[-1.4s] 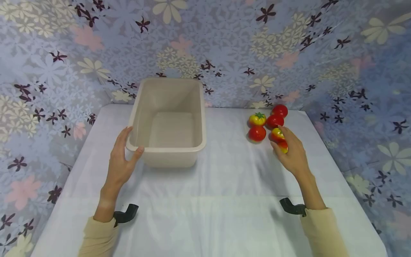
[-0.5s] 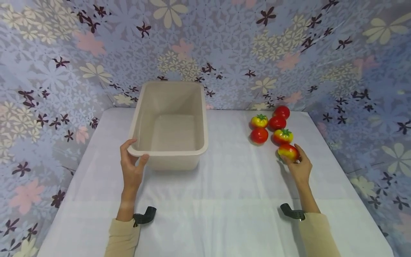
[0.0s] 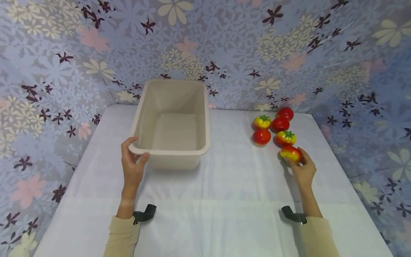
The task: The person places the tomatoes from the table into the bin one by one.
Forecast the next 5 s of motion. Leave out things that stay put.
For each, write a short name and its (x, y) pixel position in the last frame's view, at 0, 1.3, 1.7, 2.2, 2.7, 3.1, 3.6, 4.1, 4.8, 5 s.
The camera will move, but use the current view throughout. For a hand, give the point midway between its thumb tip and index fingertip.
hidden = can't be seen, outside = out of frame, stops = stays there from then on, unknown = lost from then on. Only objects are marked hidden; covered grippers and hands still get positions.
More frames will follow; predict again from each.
red and yellow tomato: (291, 155) (266, 134) (254, 128) (229, 115) (205, 114) (191, 119) (190, 123) (190, 147) stops
right hand: (297, 151) (271, 130) (260, 126) (237, 114) (212, 114) (199, 119) (195, 123) (198, 122) (204, 123) (210, 122)

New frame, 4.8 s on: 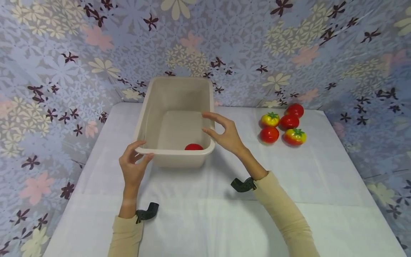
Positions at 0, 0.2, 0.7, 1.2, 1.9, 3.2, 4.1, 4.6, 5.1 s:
mostly red tomato: (270, 134) (270, 134) (270, 134) (270, 134) (272, 135) (267, 136) (260, 127) (253, 125) (244, 122)
right hand: (209, 122) (215, 121) (238, 120) (256, 120) (273, 130) (272, 131) (267, 123) (260, 121) (253, 118)

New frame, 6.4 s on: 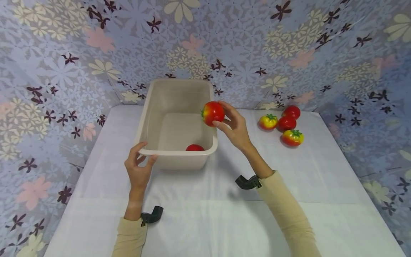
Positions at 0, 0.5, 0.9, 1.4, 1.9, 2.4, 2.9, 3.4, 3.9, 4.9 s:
mostly red tomato: (213, 114) (205, 117) (201, 123) (182, 126) stops
right hand: (222, 112) (213, 116) (211, 118) (214, 117) (223, 112) (247, 108) (271, 113) (277, 112) (278, 115) (274, 122)

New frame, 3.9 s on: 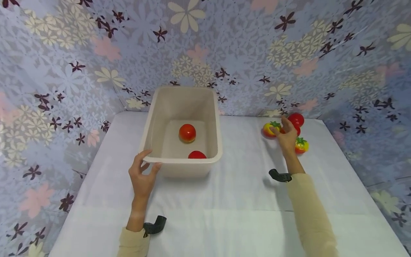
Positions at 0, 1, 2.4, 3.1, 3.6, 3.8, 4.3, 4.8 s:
yellow-topped tomato: (272, 129) (271, 129) (267, 126) (258, 121) (254, 117) (252, 116) (245, 114) (234, 114)
right hand: (282, 121) (278, 128) (274, 127) (265, 122) (262, 118) (260, 117) (252, 116) (242, 116)

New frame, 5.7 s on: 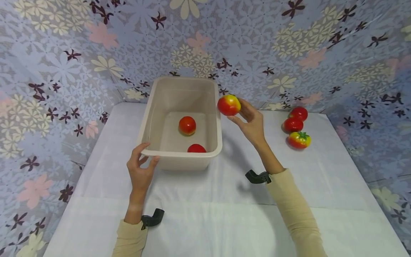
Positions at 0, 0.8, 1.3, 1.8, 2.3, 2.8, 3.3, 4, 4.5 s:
yellow-topped tomato: (229, 106) (215, 108) (208, 110) (198, 126) stops
right hand: (238, 107) (224, 110) (218, 111) (217, 113) (223, 112) (241, 111) (260, 111) (274, 116) (291, 121)

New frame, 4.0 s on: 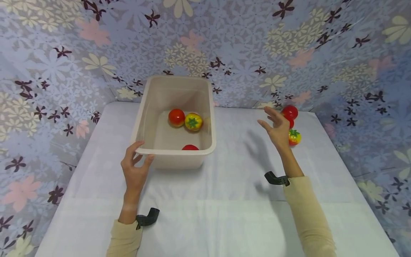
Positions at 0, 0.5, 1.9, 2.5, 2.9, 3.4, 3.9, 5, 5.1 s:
yellow-topped tomato: (294, 137) (294, 137) (291, 136) (289, 136) (290, 135) (287, 136) (276, 135) (243, 123) (241, 123)
right hand: (267, 114) (282, 119) (295, 135) (295, 134) (296, 134) (293, 134) (282, 133) (251, 123) (249, 123)

